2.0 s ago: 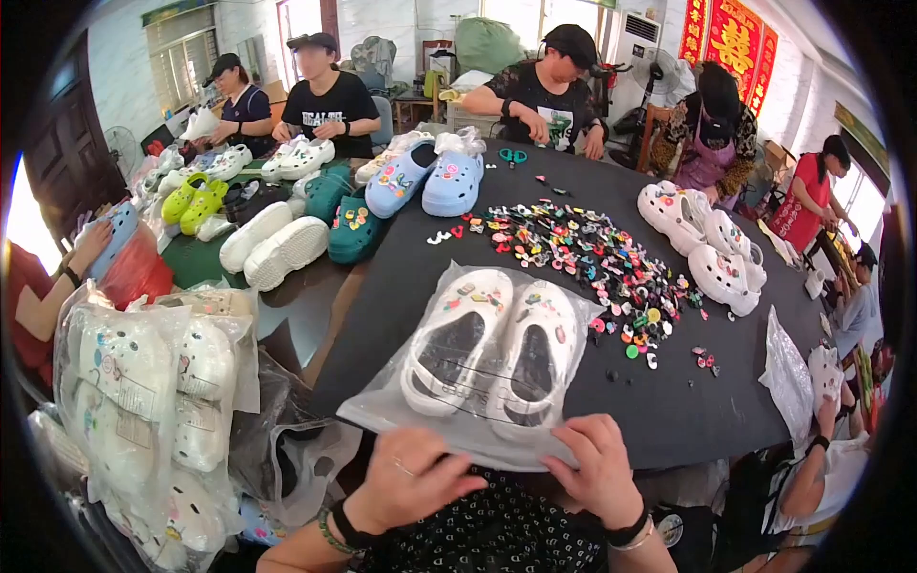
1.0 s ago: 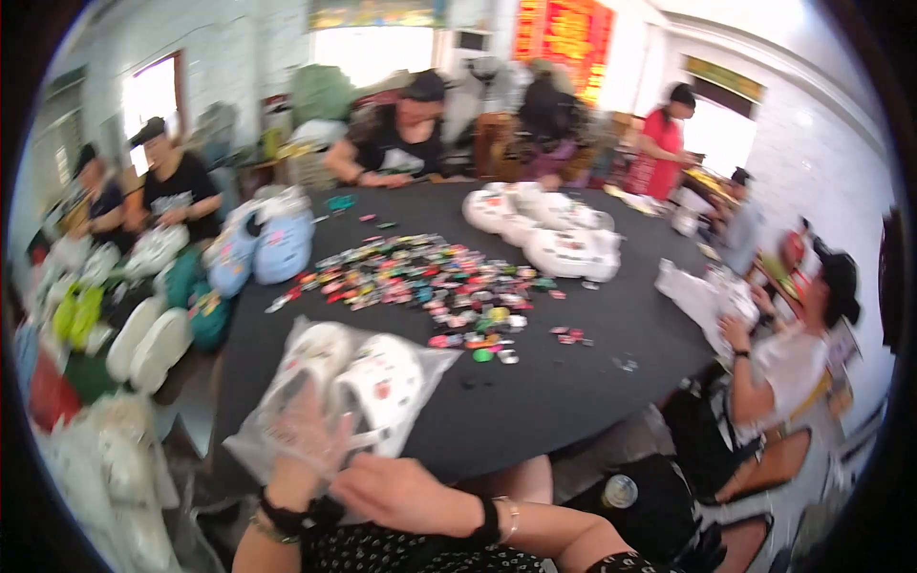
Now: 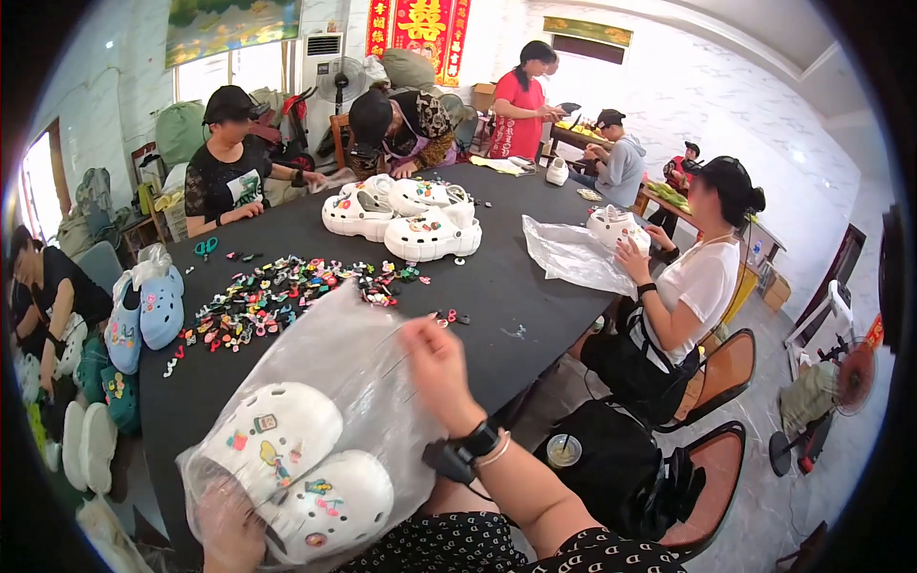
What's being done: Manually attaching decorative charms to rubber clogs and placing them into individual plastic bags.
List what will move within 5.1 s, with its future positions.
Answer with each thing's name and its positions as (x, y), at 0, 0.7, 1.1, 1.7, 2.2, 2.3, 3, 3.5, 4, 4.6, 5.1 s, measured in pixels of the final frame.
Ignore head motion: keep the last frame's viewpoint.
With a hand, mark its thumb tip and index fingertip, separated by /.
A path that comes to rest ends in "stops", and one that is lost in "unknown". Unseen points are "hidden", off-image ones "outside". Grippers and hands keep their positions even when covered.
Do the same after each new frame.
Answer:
clear plastic bag: (337, 408) (435, 331) (278, 465) (336, 554) (275, 517) (287, 529) (282, 529) (282, 531) (198, 449) (197, 420) (193, 421)
white clog with bottle charms: (265, 444) (211, 418) (154, 431) (154, 431) (154, 431) (154, 431) (154, 431) (154, 431) (198, 417) stops
white clog with round orange charm: (327, 504) (257, 465) stops
left hand: (243, 515)/(246, 493) (210, 478)/(191, 449) (309, 500)/(300, 457) (320, 563)/(333, 545) (284, 545)/(257, 500) (281, 540)/(253, 497) outside/(284, 538) (305, 550)/(261, 486) (183, 466)/(182, 451) (187, 441)/(187, 439) (198, 425)/(203, 432)
right hand: (404, 331)/(399, 337) (567, 303)/(553, 304) (397, 471)/(374, 479) (364, 558)/(308, 527) (318, 538)/(302, 507) (313, 547)/(296, 521) (319, 523)/(300, 504) (309, 529)/(294, 510) (316, 477)/(290, 448) (312, 479)/(297, 463) (294, 482)/(274, 462)

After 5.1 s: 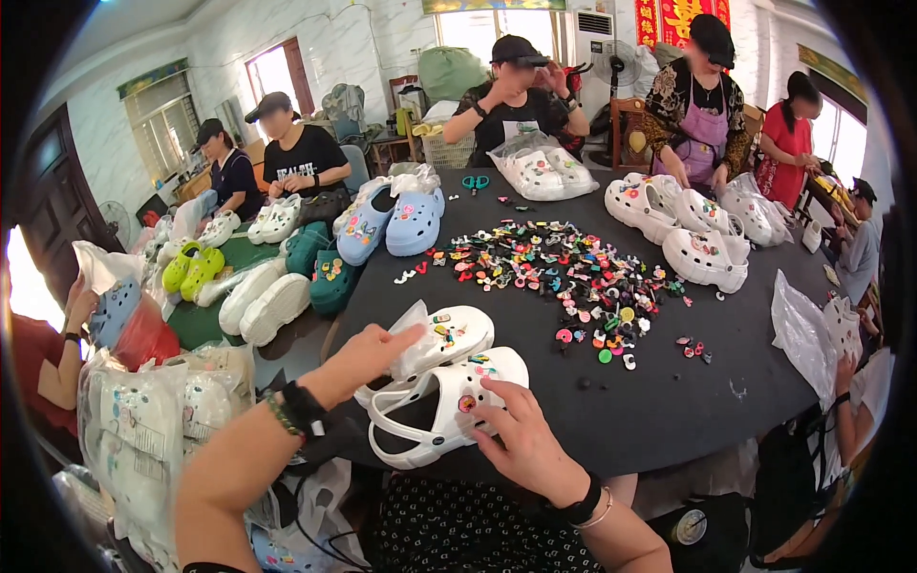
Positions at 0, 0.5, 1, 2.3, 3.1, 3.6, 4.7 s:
clear plastic bag: (408, 337) (418, 347) (414, 349) (426, 356) (416, 360) (419, 367) (425, 363)
white clog with round orange charm: (456, 401) (451, 405) (459, 402) (462, 416) stops
left hand: (416, 344)/(411, 350) (403, 348)/(406, 346) (424, 393)/(415, 359) (433, 392)/(417, 358) (431, 389)/(419, 363) (435, 392)/(421, 364) (437, 395)/(423, 362)
right hand: (482, 436)/(479, 411) (482, 429)/(475, 404) (472, 448)/(469, 410) (462, 362)/(464, 343) (475, 302)/(489, 319) (489, 338)/(487, 336) (483, 355)/(466, 355)

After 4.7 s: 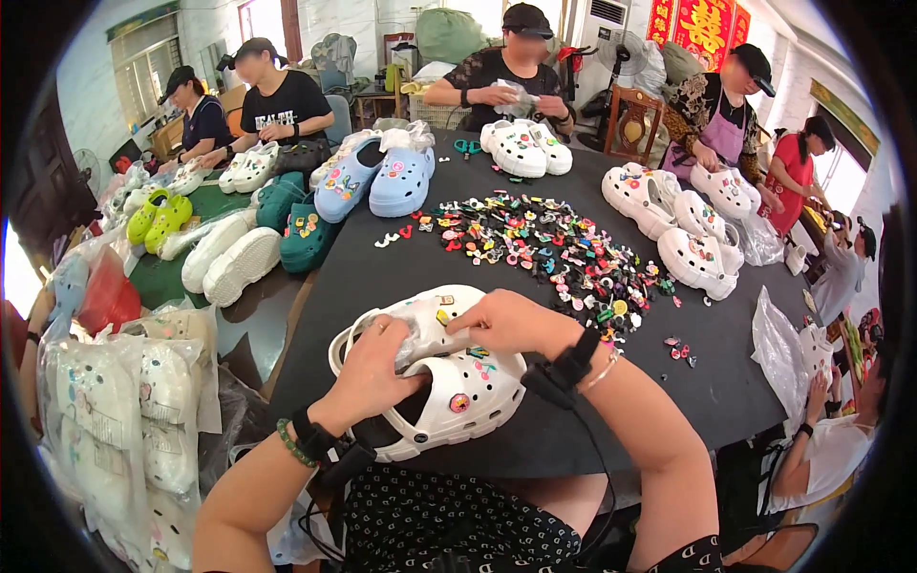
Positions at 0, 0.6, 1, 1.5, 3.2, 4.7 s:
clear plastic bag: (410, 341) (403, 348) (341, 308) hidden hidden hidden
white clog with bottle charms: (423, 322) (421, 321) (370, 285) (215, 279) hidden (232, 298)
white clog with round orange charm: (451, 401) (450, 395) (402, 364) (263, 281) (282, 311) (282, 311)
clear plastic bag: hidden hidden hidden hidden (264, 213) (477, 379)
white clog with heart charm: hidden hidden hidden hidden (294, 159) (505, 379)
left hand: (421, 377)/(408, 340) (418, 371)/(411, 344) (362, 349)/(354, 331) (240, 300)/(223, 292) (197, 383)/(157, 336) (383, 451)/(424, 442)
right hand: (474, 337)/(454, 335) (501, 337)/(482, 313) (559, 378)/(551, 368) (559, 379)/(551, 372) (542, 393)/(535, 377) (593, 419)/(600, 411)

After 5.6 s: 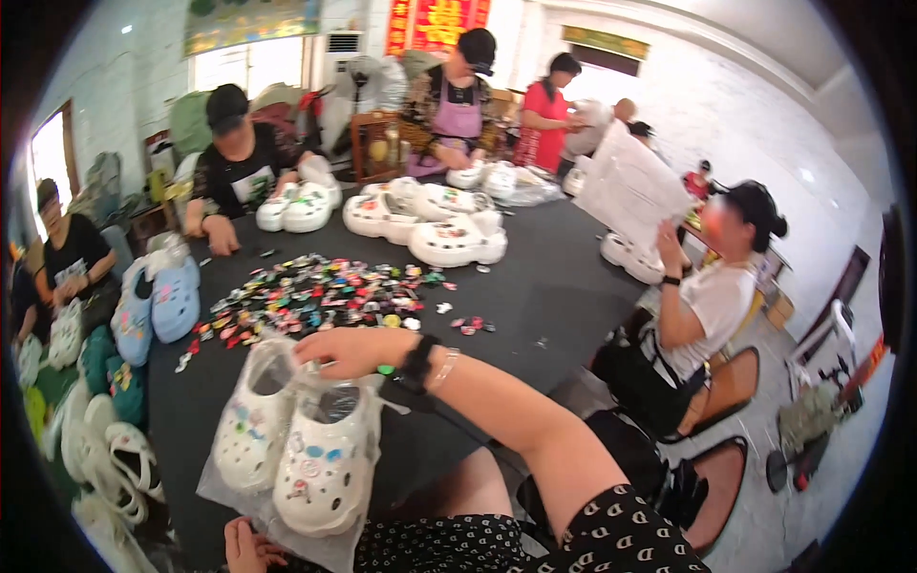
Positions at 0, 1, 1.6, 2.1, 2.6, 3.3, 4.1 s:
clear plastic bag: (294, 451) (254, 448) (204, 483) (142, 523) (200, 496) (488, 268) (440, 301)
white clog with heart charm: (324, 451) (311, 435) (256, 404) (246, 475) (252, 471) (257, 468) (215, 363)
white clog with mermaid charms: (258, 415) (272, 345) (287, 335) (291, 390) stops
left hand: (247, 526)/(249, 514) (186, 509)/(159, 479) unknown
right hand: (326, 377)/(300, 365) (356, 345)/(348, 333) (337, 373)/(340, 359) (303, 509)/(215, 396) (302, 468)/(280, 462) (505, 283)/(495, 269) (454, 343)/(446, 327)

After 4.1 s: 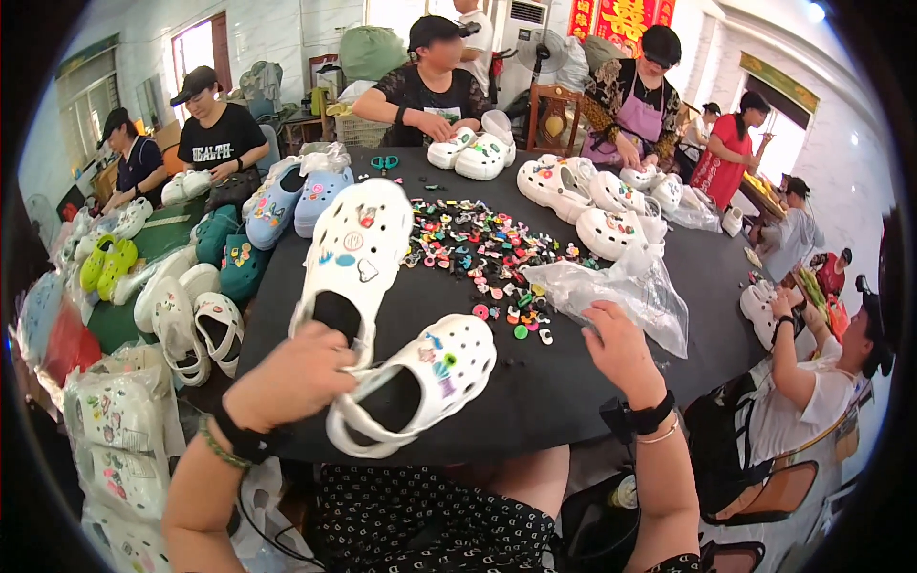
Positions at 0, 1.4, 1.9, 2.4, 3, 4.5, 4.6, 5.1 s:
white clog with heart charm: (351, 269) (348, 316) stops
white clog with mermaid charms: (418, 384) (363, 391) (357, 390) (351, 391) (357, 391) (370, 395) stops
small green round charm: (449, 360) (387, 371) (389, 374) hidden hidden hidden hidden hidden
left hand: (339, 393)/(344, 390) (369, 360)/(382, 373) (370, 376)/(383, 364) (361, 377)/(371, 359) (355, 382)/(366, 356) (352, 358)/(332, 365) (341, 337)/(318, 318) (362, 320)/(338, 329)
right hand: (591, 331)/(590, 313) (400, 405)/(403, 360) (387, 398)/(392, 362) (378, 382)/(382, 366) (369, 365)/(379, 364) (397, 314)/(390, 280) (387, 311)/(379, 280) (378, 310)/(373, 296)

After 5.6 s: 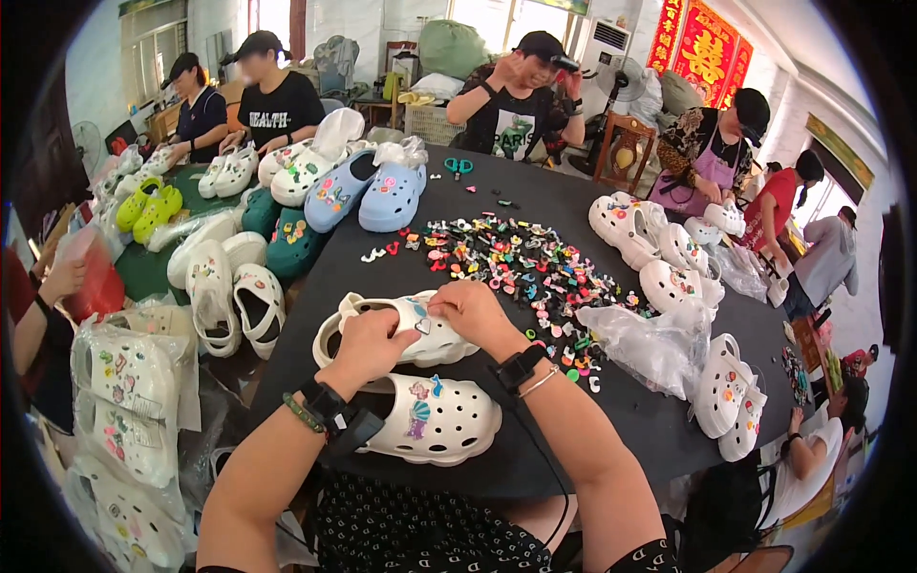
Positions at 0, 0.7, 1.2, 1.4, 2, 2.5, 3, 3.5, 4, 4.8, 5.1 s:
small green round charm: hidden hidden hidden (529, 334) (497, 354) hidden hidden hidden hidden hidden hidden
left hand: (416, 338)/(396, 339) (421, 336)/(401, 340) (415, 336)/(392, 335) (407, 345)/(389, 332) (421, 391)/(409, 411) (421, 403)/(428, 400) (426, 405)/(438, 397) (446, 406)/(446, 400) (440, 408)/(444, 405) (446, 415)/(445, 407) (438, 414)/(439, 408)
right hand: (433, 310)/(435, 309) (441, 298)/(444, 302) (543, 341)/(548, 335) (532, 337)/(539, 328) (503, 358)/(503, 352) (448, 417)/(449, 409) (452, 413)/(432, 371) (452, 416)/(443, 371) (446, 416)/(437, 372) (457, 413)/(433, 365) (445, 413)/(430, 355)

